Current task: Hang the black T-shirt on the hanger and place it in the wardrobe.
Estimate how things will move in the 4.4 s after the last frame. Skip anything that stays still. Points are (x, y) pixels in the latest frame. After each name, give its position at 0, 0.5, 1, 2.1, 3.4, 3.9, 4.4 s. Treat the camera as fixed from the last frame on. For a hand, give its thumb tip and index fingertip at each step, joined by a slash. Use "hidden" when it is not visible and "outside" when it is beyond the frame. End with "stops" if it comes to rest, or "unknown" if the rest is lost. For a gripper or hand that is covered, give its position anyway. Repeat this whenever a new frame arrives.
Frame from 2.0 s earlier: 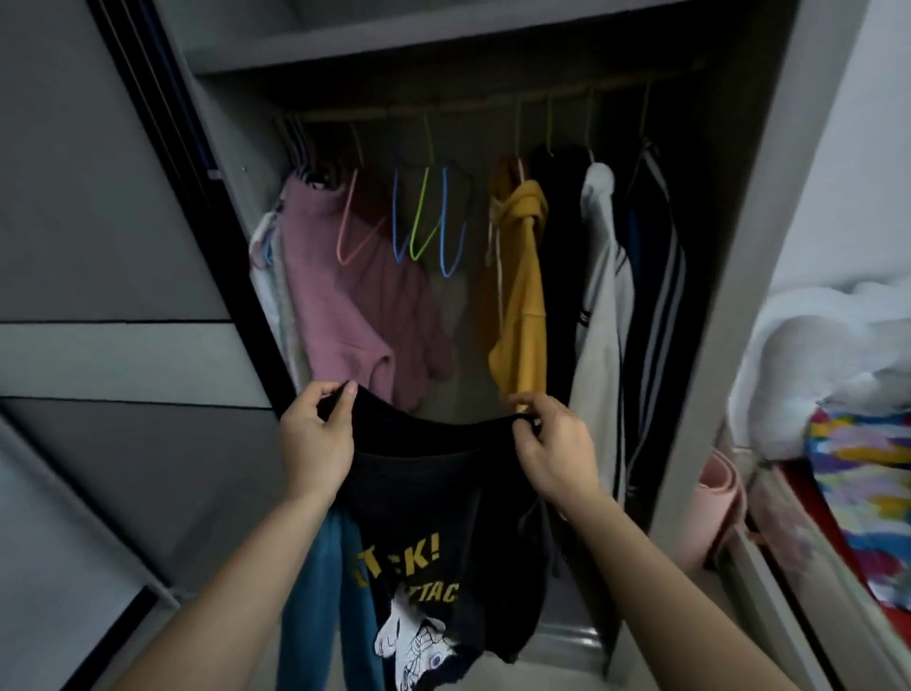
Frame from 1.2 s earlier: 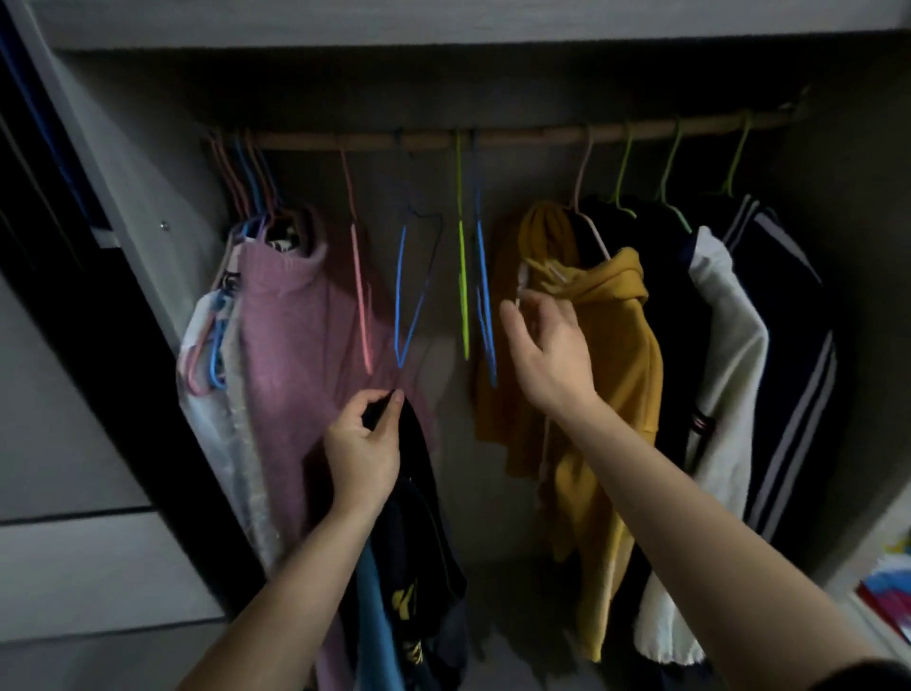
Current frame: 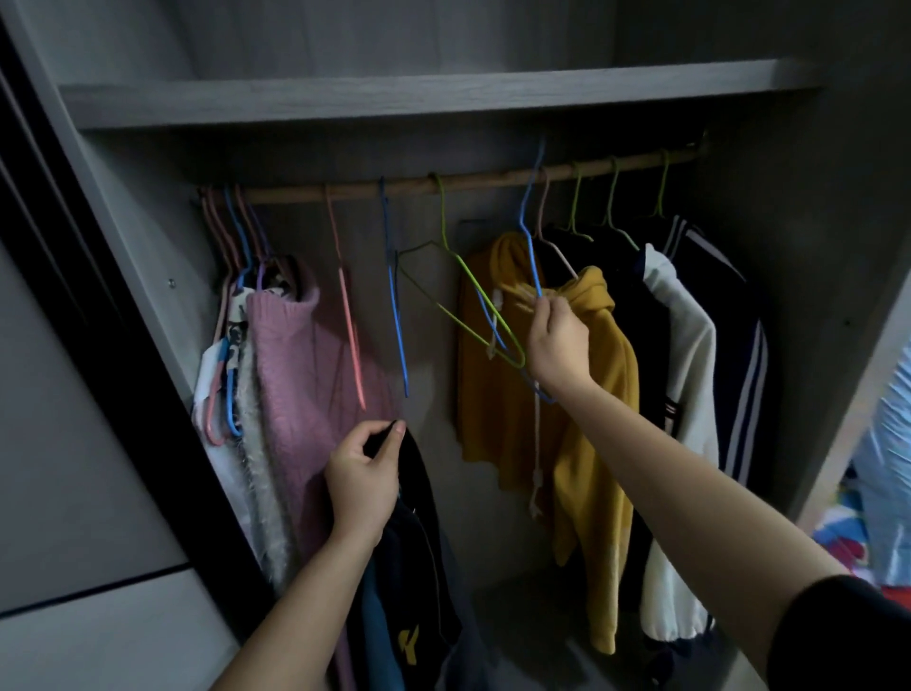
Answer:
black printed T-shirt: (416, 584) (468, 633) (529, 658) (579, 581) (600, 592) (622, 636) (557, 618)
blue hanger: (524, 285) (625, 500) (683, 603) (651, 467) (554, 414) (647, 451) (655, 492)
left hand: (399, 423)/(399, 429) (476, 452)/(469, 452) (528, 483)/(514, 480) (574, 426)/(567, 417) (503, 406)/(476, 433) (576, 433)/(565, 430) (560, 446)/(561, 425)
right hand: (542, 298)/(529, 312) (639, 450)/(630, 475) (674, 532)/(666, 560) (682, 479)/(723, 434) (735, 564)/(729, 544) (738, 528)/(775, 468) (749, 491)/(746, 494)

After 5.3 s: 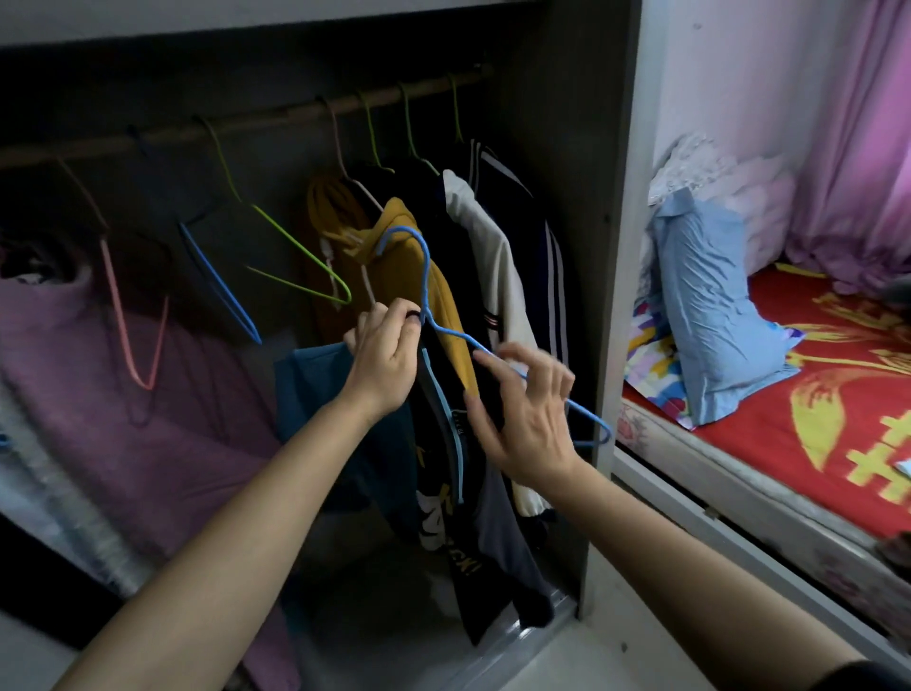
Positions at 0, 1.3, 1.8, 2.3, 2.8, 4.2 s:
black printed T-shirt: (441, 477) (451, 495) (444, 497) (446, 476) (509, 453) (302, 295)
blue hanger: (448, 356) (389, 372) (433, 335) (407, 314) (446, 298) (293, 180)
lime green hanger: (288, 254) (288, 254) (288, 254) (288, 254) (288, 254) (231, 268)
blue hanger: (214, 274) (214, 274) (214, 274) (214, 274) (214, 274) (179, 288)
left hand: (410, 318)/(421, 322) (364, 359)/(374, 364) (324, 354)/(332, 358) (348, 343)/(361, 344) (383, 343)/(386, 327) (245, 202)/(203, 121)
right hand: (473, 388)/(485, 347) (461, 381)/(458, 373) (507, 353)/(508, 359) (484, 324)/(492, 333) (515, 299)/(526, 317) (312, 210)/(301, 214)

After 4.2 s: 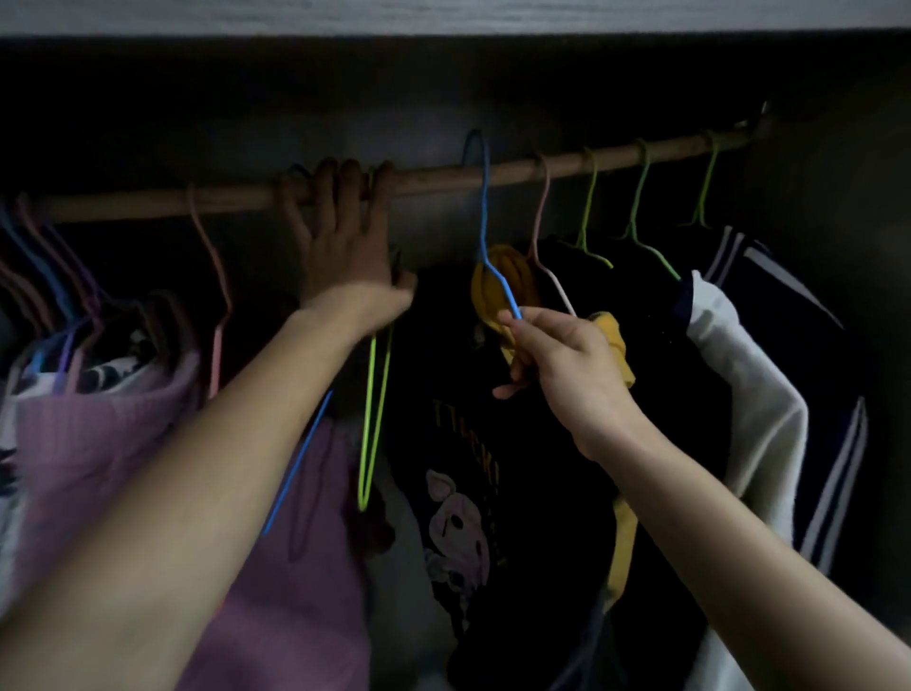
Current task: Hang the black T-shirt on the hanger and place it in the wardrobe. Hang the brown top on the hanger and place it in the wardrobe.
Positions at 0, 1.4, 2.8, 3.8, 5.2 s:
black printed T-shirt: (498, 484) (533, 535) stops
left hand: (402, 280)/(378, 173) outside outside outside outside
right hand: (508, 317)/(490, 320) outside unknown

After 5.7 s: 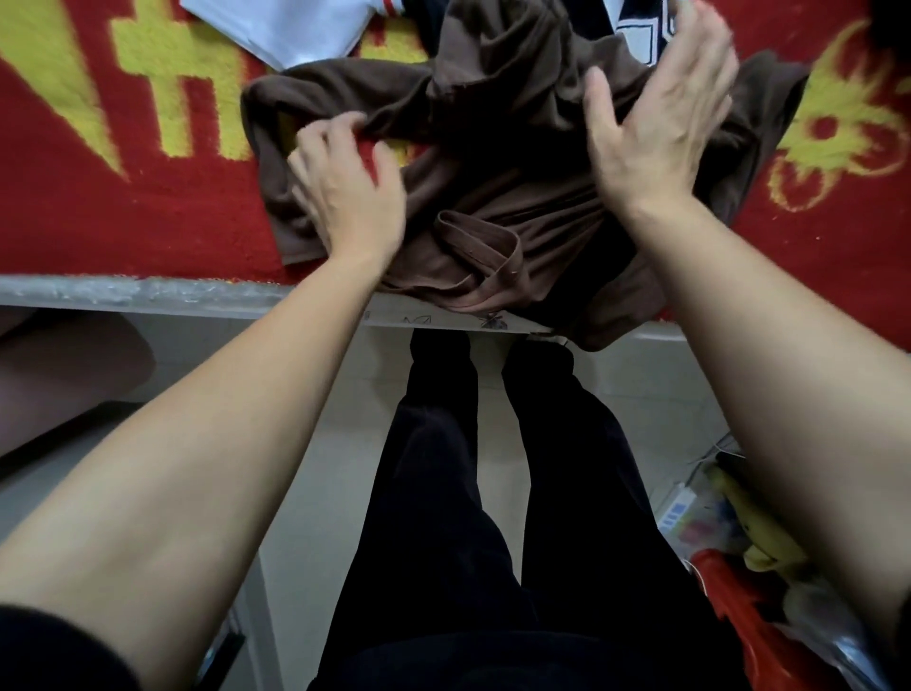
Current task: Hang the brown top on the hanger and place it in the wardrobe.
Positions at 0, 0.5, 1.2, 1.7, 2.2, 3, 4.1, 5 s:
brown top: (512, 178) (514, 189) (530, 156) hidden hidden outside outside outside
left hand: (382, 146)/(355, 117) (417, 214)/(414, 177) outside unknown
right hand: (601, 74)/(669, 27) (585, 261)/(595, 249) (692, 20)/(709, 7) unknown

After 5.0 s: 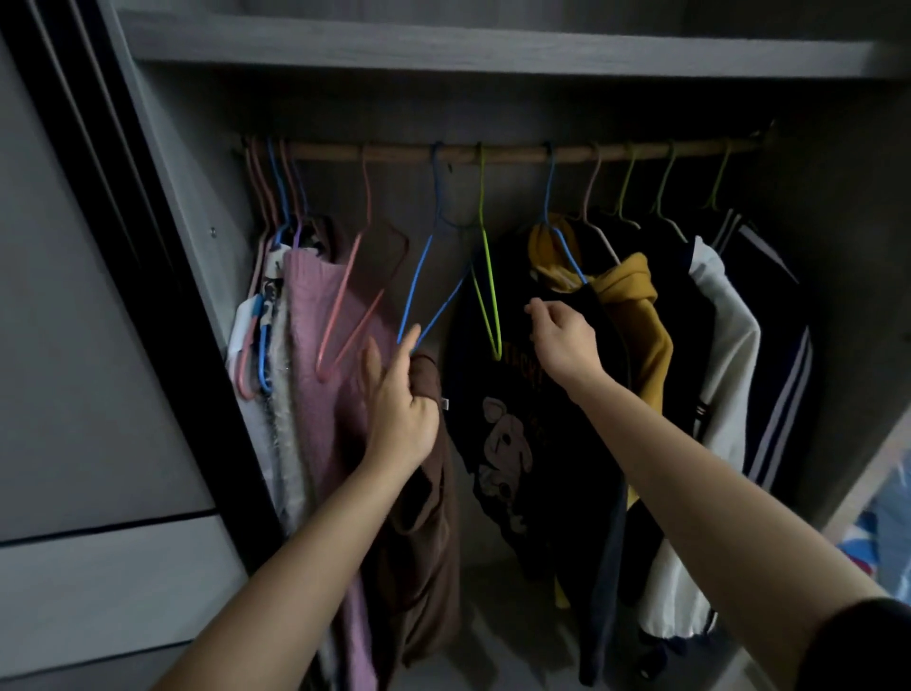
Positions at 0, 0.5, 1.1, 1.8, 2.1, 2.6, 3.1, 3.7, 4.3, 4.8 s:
lime green hanger: (487, 285) (487, 285) (487, 280) (545, 239) (586, 247) (588, 433) (622, 529) (601, 537) (573, 516) (588, 526)
brown top: (416, 527) (466, 519) (456, 491) (468, 495) (470, 509) (475, 552) (487, 604) (454, 578) (473, 575) (529, 545)
left hand: (415, 374)/(416, 329) (428, 340)/(452, 327) (428, 331)/(445, 319) (453, 299)/(467, 303) (433, 338)/(440, 312) (431, 425)/(432, 416) (459, 464)/(466, 461) (427, 448)/(426, 437) (475, 431)/(484, 423) (523, 393)/(543, 384)
right hand: (537, 296)/(526, 309) (492, 307)/(496, 296) (484, 310)/(475, 306) (583, 269)/(582, 268) (625, 301)/(614, 306) (614, 459)/(624, 459) (629, 488)/(622, 514) (606, 502)/(608, 527) (567, 470)/(592, 514) (560, 449)/(570, 487)

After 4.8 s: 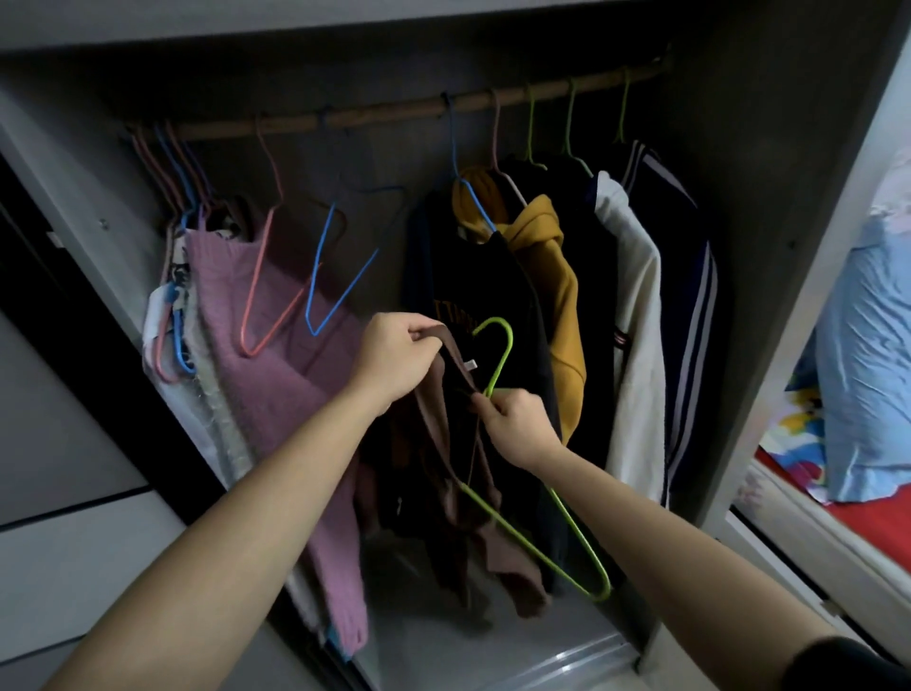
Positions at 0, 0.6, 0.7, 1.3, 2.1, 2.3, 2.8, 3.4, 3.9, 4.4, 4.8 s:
lime green hanger: (512, 456) (543, 349) (553, 343) (561, 359) (585, 331) (585, 333) (577, 355) (549, 343) (533, 335) (529, 317) (525, 303)
brown top: (448, 477) (452, 396) (460, 396) (470, 460) (509, 386) (505, 407) (461, 434) (453, 422) (457, 439) (483, 457) (472, 425)
left hand: (432, 341)/(451, 331) (429, 308)/(433, 294) (440, 303)/(445, 292) (431, 353)/(433, 350) (505, 365)/(494, 358) (450, 319)/(453, 322) (437, 280)/(432, 280) (486, 303)/(487, 298) (475, 297)/(483, 292) (502, 265)/(495, 272) (490, 259)/(480, 298)
right hand: (477, 390)/(490, 423) (522, 294)/(522, 327) (535, 280)/(552, 319) (539, 294)/(561, 333) (583, 264)/(594, 314) (582, 277)/(602, 322) (593, 300)/(618, 347) (550, 278)/(567, 328) (578, 314)/(588, 335) (578, 326)/(587, 301) (511, 385)/(507, 372)

